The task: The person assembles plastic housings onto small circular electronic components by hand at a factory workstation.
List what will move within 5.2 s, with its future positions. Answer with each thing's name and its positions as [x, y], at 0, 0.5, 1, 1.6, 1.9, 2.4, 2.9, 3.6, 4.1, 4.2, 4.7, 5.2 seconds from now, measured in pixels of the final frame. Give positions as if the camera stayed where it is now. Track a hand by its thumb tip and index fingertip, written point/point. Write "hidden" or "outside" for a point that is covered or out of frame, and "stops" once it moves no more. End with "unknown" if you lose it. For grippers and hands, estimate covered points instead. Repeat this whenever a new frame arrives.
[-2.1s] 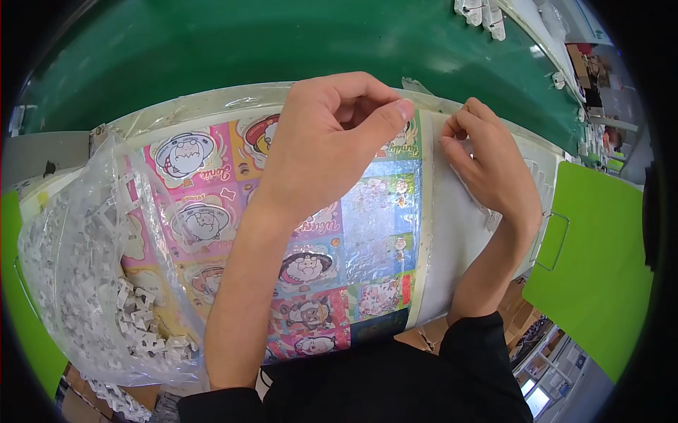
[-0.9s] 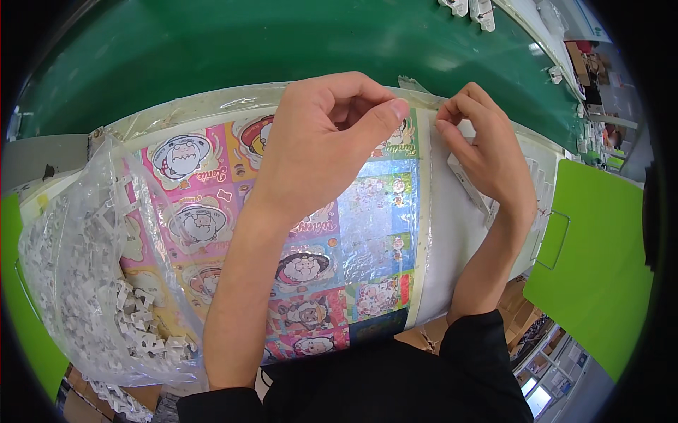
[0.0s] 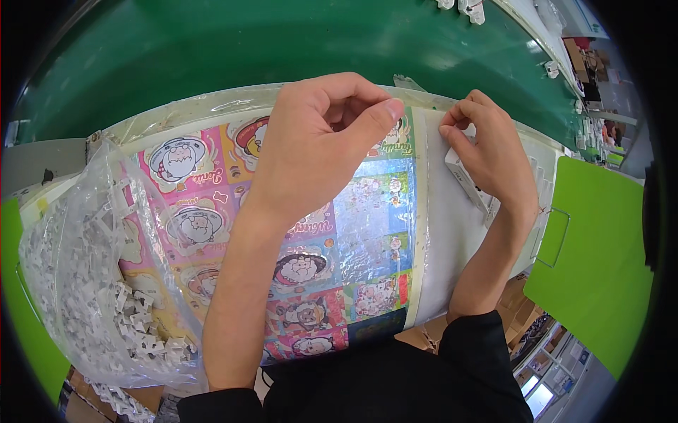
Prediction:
pair of white plastic housings: [460, 6] [460, 6] [460, 6] [460, 6] [460, 6] [460, 6] outside [360, 7] [424, 189] [421, 176] [437, 158] [463, 166]
white plastic housing with wires: [470, 182] [470, 182] [470, 182] [470, 182] [470, 182] [470, 182] [470, 182] [470, 182] [470, 182] [492, 176] [485, 168] [502, 175]
right hand: [449, 128]/[453, 126] [446, 128]/[464, 125] [452, 128]/[460, 125] [448, 129]/[456, 130] [460, 119]/[464, 117] [469, 73]/[462, 68] outside [372, 14]/[376, 4] [418, 192]/[426, 172] [420, 175]/[429, 156] [430, 158]/[441, 152] [454, 162]/[462, 157]

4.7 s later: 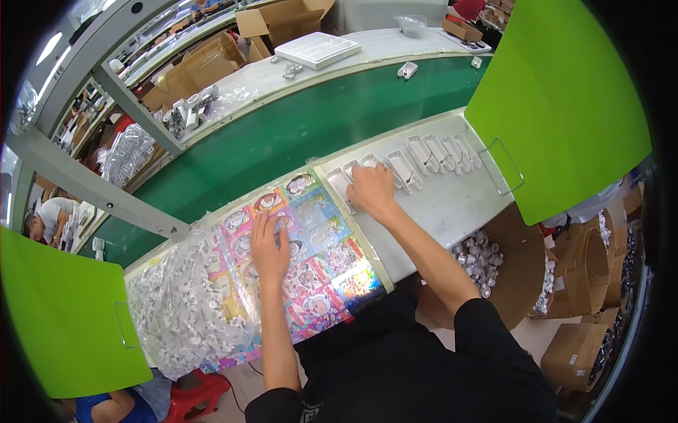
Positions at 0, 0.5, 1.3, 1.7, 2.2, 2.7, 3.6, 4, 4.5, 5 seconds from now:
pair of white plastic housings: [347, 182] [368, 176] stops
white plastic housing with wires: [374, 167] [395, 162] stops
right hand: [353, 186]/[360, 179] [370, 179]/[377, 174] [382, 216]/[384, 207] [389, 214]/[391, 202] [407, 209]/[415, 190] [408, 204]/[424, 181] [464, 167]/[484, 159] [471, 167]/[483, 158] [468, 166]/[469, 160] [465, 167]/[466, 160]

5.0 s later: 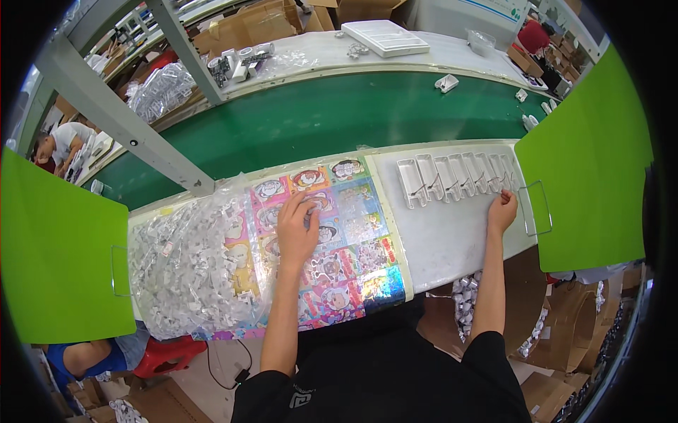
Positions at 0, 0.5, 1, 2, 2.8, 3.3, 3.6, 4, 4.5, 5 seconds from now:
white plastic housing with wires: [446, 84] [446, 84] [446, 84] [446, 84] [446, 84] [446, 84] [446, 84] [446, 84] [446, 84] [423, 75]

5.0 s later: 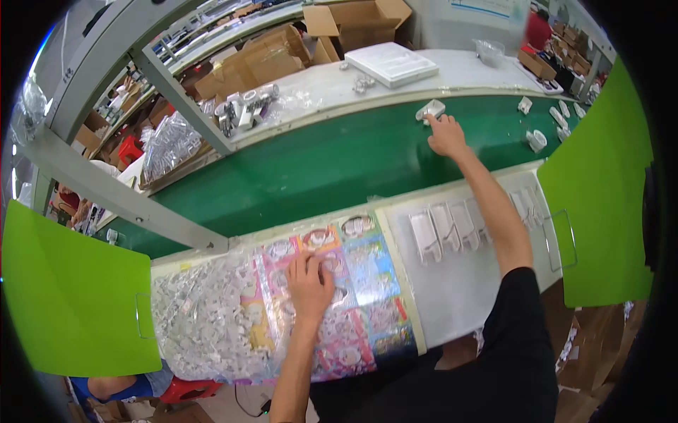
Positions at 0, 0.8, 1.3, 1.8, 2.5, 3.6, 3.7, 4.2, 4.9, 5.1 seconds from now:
white plastic housing with wires: [430, 111] [335, 277] [326, 316] [315, 359] [318, 353] [325, 339] stops
left hand: [323, 269]/[320, 261] [326, 271]/[318, 243] [351, 286]/[338, 263] [355, 311]/[342, 287] [346, 314]/[342, 302] [346, 314]/[338, 301] stops
right hand: [429, 139]/[425, 123] [365, 260]/[363, 256] [295, 306]/[287, 298] [257, 314]/[252, 305] [431, 282]/[437, 276] stops

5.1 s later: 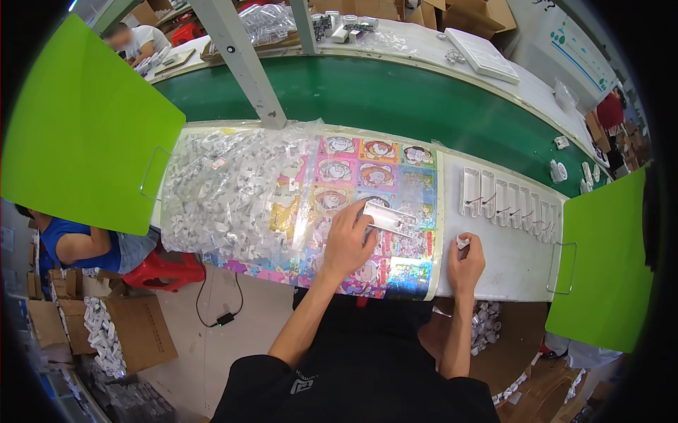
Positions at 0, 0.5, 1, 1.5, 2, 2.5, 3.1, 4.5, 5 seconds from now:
white plastic housing with wires: [389, 218] [389, 218] [357, 202] stops
small white plastic hinge piece: [462, 242] [461, 242] [461, 242] [461, 242] [461, 242] [428, 187] [393, 163] stops
left hand: [373, 231]/[371, 217] [372, 231]/[369, 220] [358, 221]/[345, 207] [357, 222]/[347, 205] [358, 222]/[350, 204] [356, 225]/[351, 205] stops
right hand: [456, 241]/[462, 237] [456, 240]/[462, 237] [454, 242]/[461, 237] [454, 242]/[461, 238] [455, 242]/[461, 238] [418, 191]/[425, 183] [388, 169]/[393, 162] [392, 168]/[394, 157] [389, 173]/[392, 159]

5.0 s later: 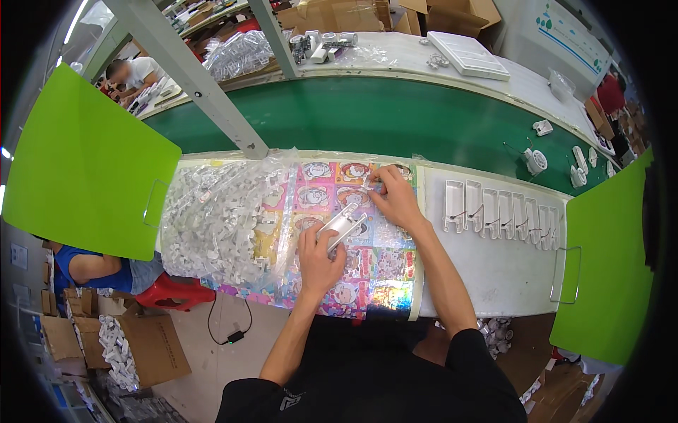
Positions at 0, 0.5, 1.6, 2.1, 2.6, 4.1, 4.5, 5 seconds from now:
white plastic housing with wires: [343, 225] [343, 225] [342, 225] hidden hidden [346, 153] [347, 147] [351, 150]
small white plastic hinge piece: [375, 185] [371, 182] [379, 180] [379, 178] [380, 176] [383, 177] [377, 182] [387, 177]
right hand: [371, 193]/[372, 179] [371, 190]/[374, 176] [374, 186]/[376, 172] [374, 187]/[379, 168] [377, 185]/[382, 168] [383, 187]/[385, 168] [379, 193]/[380, 171] [391, 188]/[388, 164]

